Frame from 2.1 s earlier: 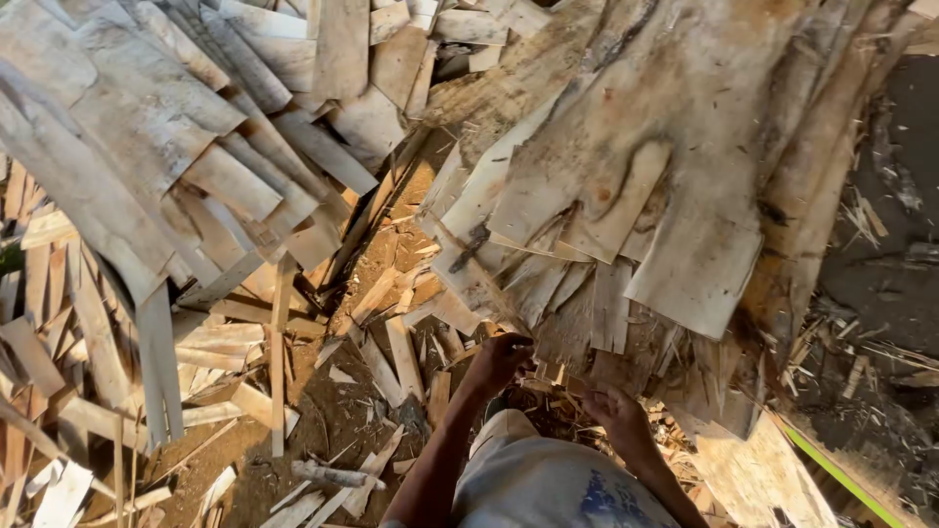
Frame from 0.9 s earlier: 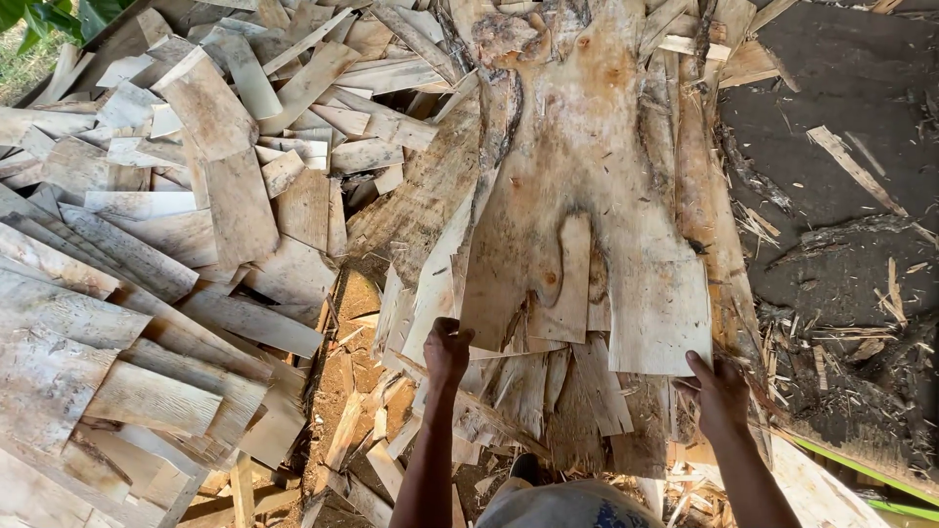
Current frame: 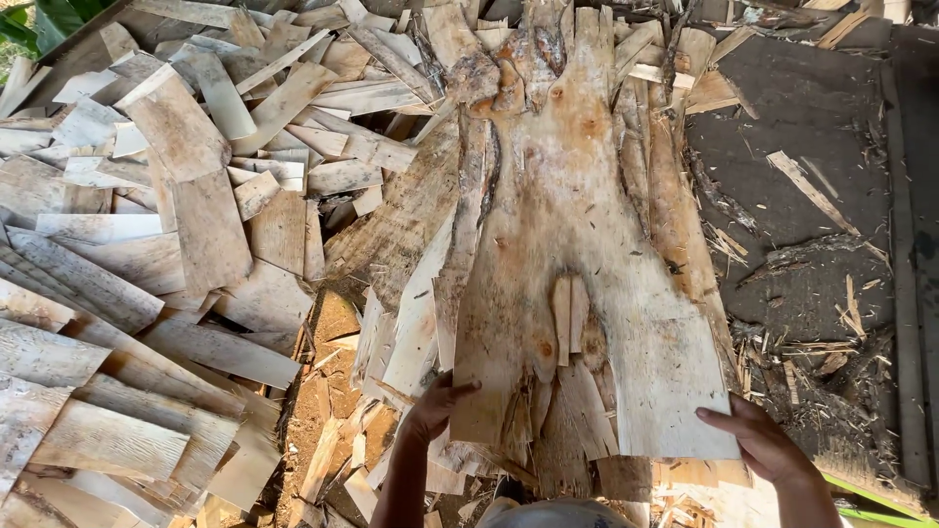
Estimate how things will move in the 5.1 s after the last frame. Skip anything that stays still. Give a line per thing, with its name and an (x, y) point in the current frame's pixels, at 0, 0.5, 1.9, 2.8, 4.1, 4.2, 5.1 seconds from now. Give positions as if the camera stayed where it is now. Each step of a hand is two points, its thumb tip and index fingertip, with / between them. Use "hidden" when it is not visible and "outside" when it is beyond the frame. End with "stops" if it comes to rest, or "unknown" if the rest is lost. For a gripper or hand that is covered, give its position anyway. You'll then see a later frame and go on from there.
large forked wood veneer sheet: (565, 227) (607, 199) hidden outside outside outside outside
left hand: (478, 383)/(479, 372) (505, 407)/(496, 388) (583, 401)/(580, 387) outside (627, 418)/(624, 402) (638, 425)/(636, 413) (627, 438)/(637, 424)
right hand: (701, 411)/(711, 390) (712, 420)/(732, 431) (631, 469)/(672, 436) (725, 496)/(719, 466) (714, 478)/(709, 447) (718, 479)/(715, 448) outside/(726, 516)

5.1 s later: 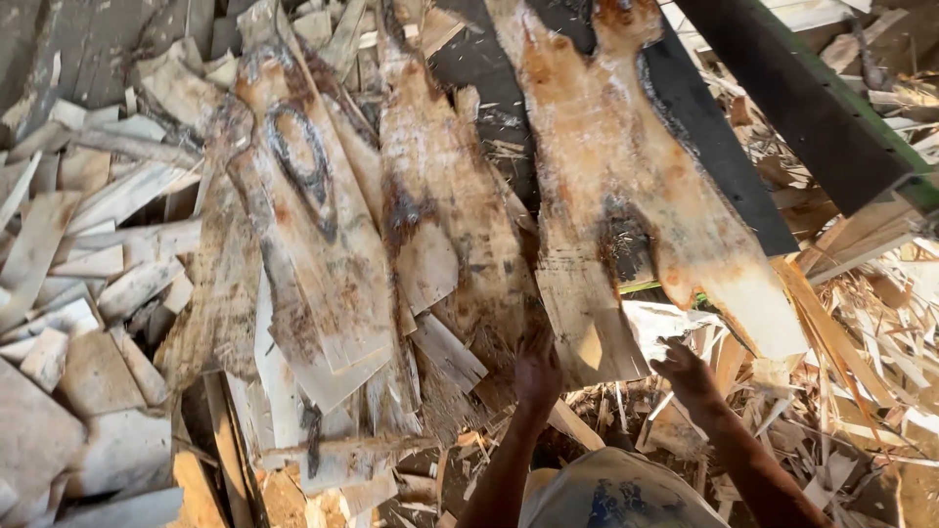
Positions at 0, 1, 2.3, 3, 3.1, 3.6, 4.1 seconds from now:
large forked wood veneer sheet: (616, 169) (611, 177) (600, 128) (594, 131) (597, 135) stops
green cutter blade lever with black handle: (807, 110) (807, 110) (767, 70) (760, 70) (751, 80) (761, 81) (755, 92)
left hand: (550, 340)/(552, 323) (601, 297)/(558, 287) (558, 256)/(538, 237) (553, 258)/(534, 236) (553, 259)/(532, 236) (552, 267)/(528, 244) (552, 266)/(532, 245)
right hand: (652, 363)/(662, 340) (783, 362)/(768, 348) (841, 265)/(823, 234) (855, 255)/(838, 224) (833, 267)/(825, 235) (836, 264)/(834, 240) (835, 273)/(834, 252)

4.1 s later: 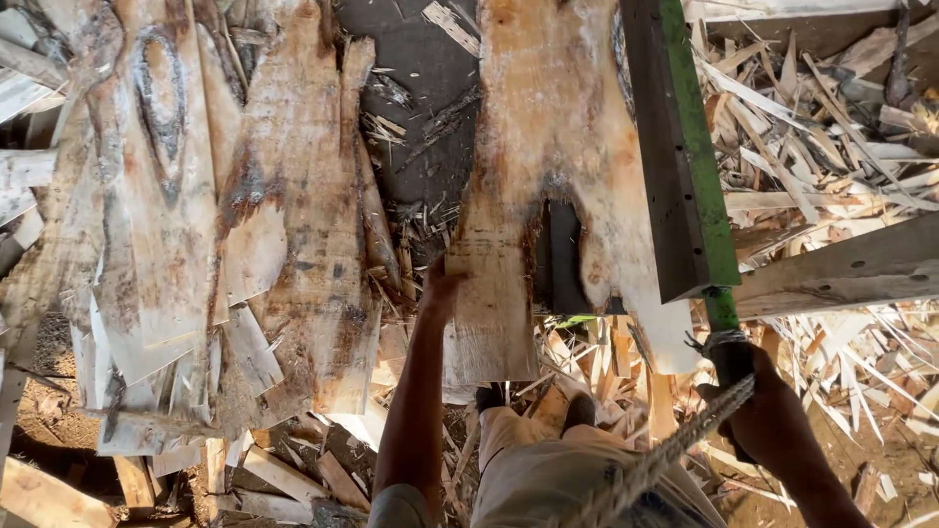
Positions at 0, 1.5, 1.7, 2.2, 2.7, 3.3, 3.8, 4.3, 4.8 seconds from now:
large forked wood veneer sheet: (555, 147) (526, 164) (525, 164) (524, 150) (561, 168) (535, 152) (537, 163) (549, 175) (562, 188)
green cutter blade lever with black handle: (687, 176) (683, 180) (686, 171) (693, 158) (700, 154) (690, 168) stops
left hand: (470, 274)/(460, 244) (606, 286)/(569, 244) (598, 283)/(568, 245) (581, 266)/(570, 228) (538, 193)/(539, 171) (483, 266)/(487, 252) (508, 290)/(495, 255) (516, 317)/(501, 273) (527, 321)/(513, 280)
right hand: (708, 385)/(725, 359) (690, 383)/(703, 366) (688, 375)/(697, 358) (686, 367)/(699, 356) (690, 367)/(694, 357) (694, 374)/(696, 360) (714, 373)/(717, 365) (717, 375)/(718, 367) (720, 373)/(723, 358)

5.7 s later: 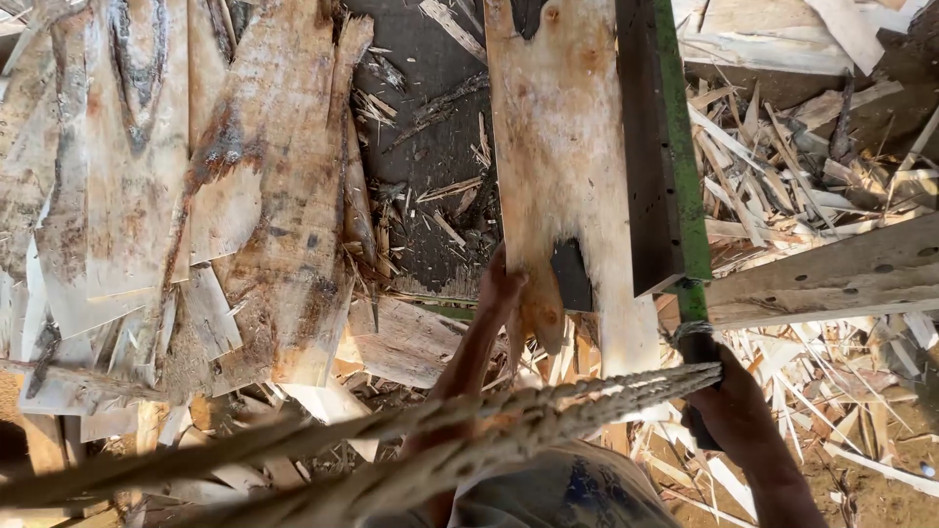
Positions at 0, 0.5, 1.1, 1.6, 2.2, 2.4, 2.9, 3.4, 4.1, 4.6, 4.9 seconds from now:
large forked wood veneer sheet: (562, 161) (555, 145) (552, 129) (555, 145) (535, 175) (546, 175) (536, 179) (557, 183) (544, 193) stops
green cutter blade lever with black handle: (668, 169) (647, 172) (646, 186) (693, 177) (696, 204) stops
tapered triangular veneer piece: hidden hidden hidden (651, 334) (651, 334) (651, 334) (624, 329) (635, 347) (621, 362) (634, 314) (623, 326)
left hand: (522, 276)/(519, 238) (516, 265)/(510, 220) (513, 254)/(507, 219) (506, 266)/(502, 227) (480, 289)/(476, 254) (479, 304)/(478, 264) (471, 301)/(469, 269) (496, 303)/(475, 272) (586, 361)/(592, 335) (583, 354)/(583, 330) (565, 362)/(564, 340)
right hand: (682, 373)/(685, 359) (649, 373)/(658, 354) (627, 385)/(633, 376) (672, 385)/(677, 373) (700, 407)/(682, 380) (587, 407)/(625, 363) (611, 403)/(620, 386) (621, 459)/(625, 442) (571, 351)/(583, 340) (607, 349)/(617, 337) (665, 357)/(673, 347)

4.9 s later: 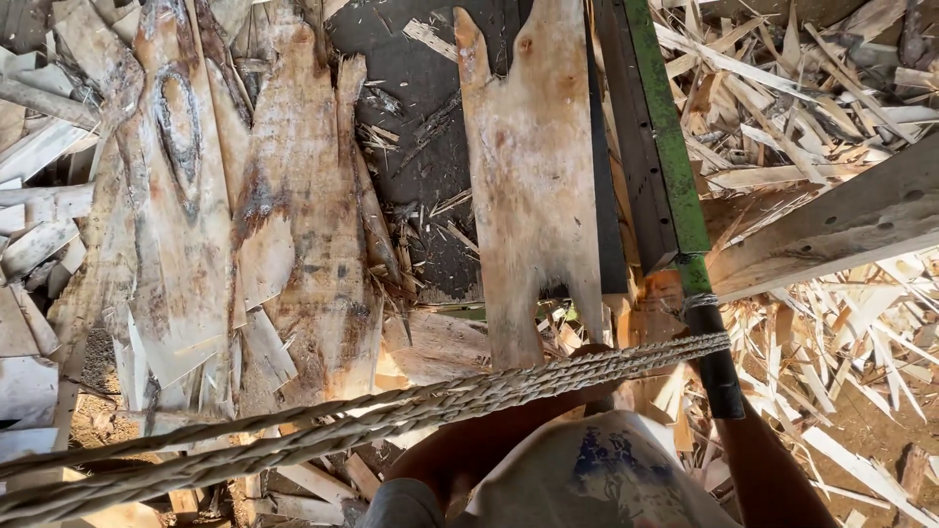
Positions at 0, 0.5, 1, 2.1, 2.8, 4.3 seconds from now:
large forked wood veneer sheet: (531, 191) (531, 191) (531, 191) (520, 200) (452, 224) (347, 203)
tapered triangular veneer piece: (648, 301) (753, 248) (732, 133) (343, 217) stops
left hand: (587, 339)/(585, 319) (586, 352)/(586, 337) (640, 311)/(623, 246) (468, 322)/(467, 308) (335, 357)/(345, 305) (213, 148)/(251, 105)
right hand: (708, 328)/(716, 317) (767, 329)/(784, 317) (774, 190)/(783, 142) (638, 353)/(633, 337) (515, 245)/(527, 207) (578, 385)/(573, 359)

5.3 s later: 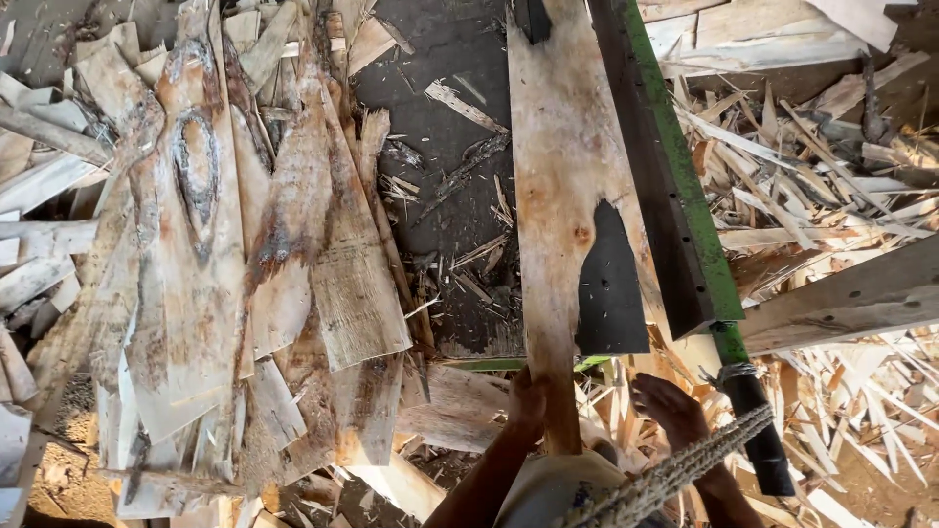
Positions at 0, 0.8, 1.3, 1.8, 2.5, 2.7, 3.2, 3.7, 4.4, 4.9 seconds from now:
large forked wood veneer sheet: (565, 154) (574, 154) (567, 169) (563, 177) (556, 187) (562, 196) (567, 197) (571, 190) (485, 247) (465, 281)
green cutter blade lever with black handle: (675, 205) (679, 197) (669, 189) (663, 196) (655, 199) (652, 213) (653, 226) (693, 205) (690, 208) (683, 211)
left hand: (550, 379)/(555, 366) (567, 355)/(561, 325) (568, 361)/(556, 332) (570, 367)/(560, 340) (566, 378)/(559, 355) (565, 378)/(555, 354) (565, 394)/(556, 364) (562, 368)/(566, 354) (393, 401)/(389, 394) (465, 338)/(473, 333)
right hand: (657, 396)/(643, 376) (722, 415)/(730, 368) (723, 396)/(731, 347) (717, 396)/(725, 358) (725, 375)/(726, 341) (703, 388)/(709, 352) (679, 409)/(691, 382) (728, 402)/(734, 384) (725, 396)/(734, 386) (719, 401)/(730, 391)

